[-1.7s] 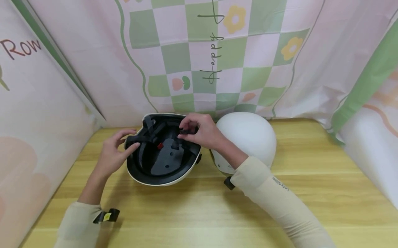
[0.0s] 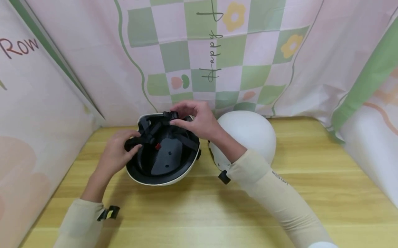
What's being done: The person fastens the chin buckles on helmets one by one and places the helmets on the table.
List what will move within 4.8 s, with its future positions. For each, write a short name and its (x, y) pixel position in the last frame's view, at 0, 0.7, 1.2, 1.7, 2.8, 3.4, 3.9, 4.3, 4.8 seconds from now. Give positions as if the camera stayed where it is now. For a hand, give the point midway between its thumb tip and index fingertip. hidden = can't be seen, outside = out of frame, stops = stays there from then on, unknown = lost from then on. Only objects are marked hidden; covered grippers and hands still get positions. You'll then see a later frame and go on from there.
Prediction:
left hand: (148, 140) (162, 140) (162, 140) (162, 141) (162, 141) (164, 137) stops
right hand: (179, 117) (179, 131) (180, 132) (180, 132) (181, 132) (182, 132) (182, 134) stops

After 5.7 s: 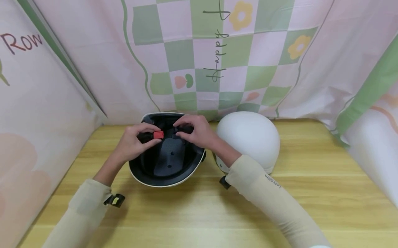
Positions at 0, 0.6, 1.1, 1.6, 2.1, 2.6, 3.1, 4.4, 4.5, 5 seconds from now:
right hand: (183, 131) (181, 133) (181, 130) (181, 132) (180, 134) (180, 137) stops

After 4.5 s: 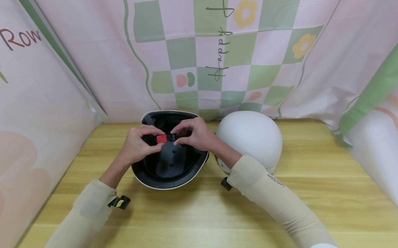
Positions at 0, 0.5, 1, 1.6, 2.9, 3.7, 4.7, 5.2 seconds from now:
left hand: (172, 139) (175, 139) (176, 140) (172, 140) (152, 134) (146, 137) (141, 148) (143, 151)
right hand: (181, 139) (180, 139) (181, 140) (181, 139) (183, 142) (196, 133) (210, 140) (211, 143)

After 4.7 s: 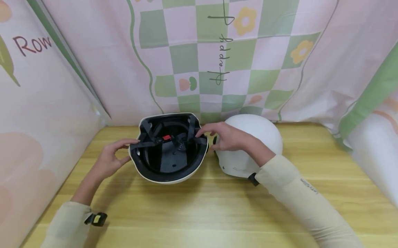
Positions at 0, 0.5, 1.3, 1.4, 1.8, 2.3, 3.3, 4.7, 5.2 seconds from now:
white helmet with chin strap: (169, 148) (169, 148) (166, 155) (164, 157) (163, 161) (164, 163) (164, 156) (166, 147) (166, 145)
left hand: (144, 150) (146, 152) (144, 154) (143, 155) (141, 156) (139, 152) (135, 149) (138, 141) (138, 140)
right hand: (211, 142) (212, 145) (210, 146) (209, 146) (208, 146) (209, 140) (211, 135) (209, 127) (207, 129)

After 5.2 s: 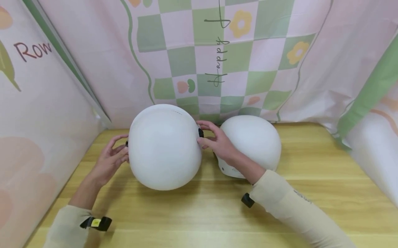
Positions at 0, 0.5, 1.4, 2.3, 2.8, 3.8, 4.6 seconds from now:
white helmet with chin strap: (165, 147) (167, 147) (170, 145) (170, 148) stops
left hand: (137, 142) (140, 141) (144, 142) (151, 151) (152, 150) (155, 140) (155, 138)
right hand: (205, 130) (205, 132) (203, 135) (200, 141) (200, 140) (200, 136) (199, 134)

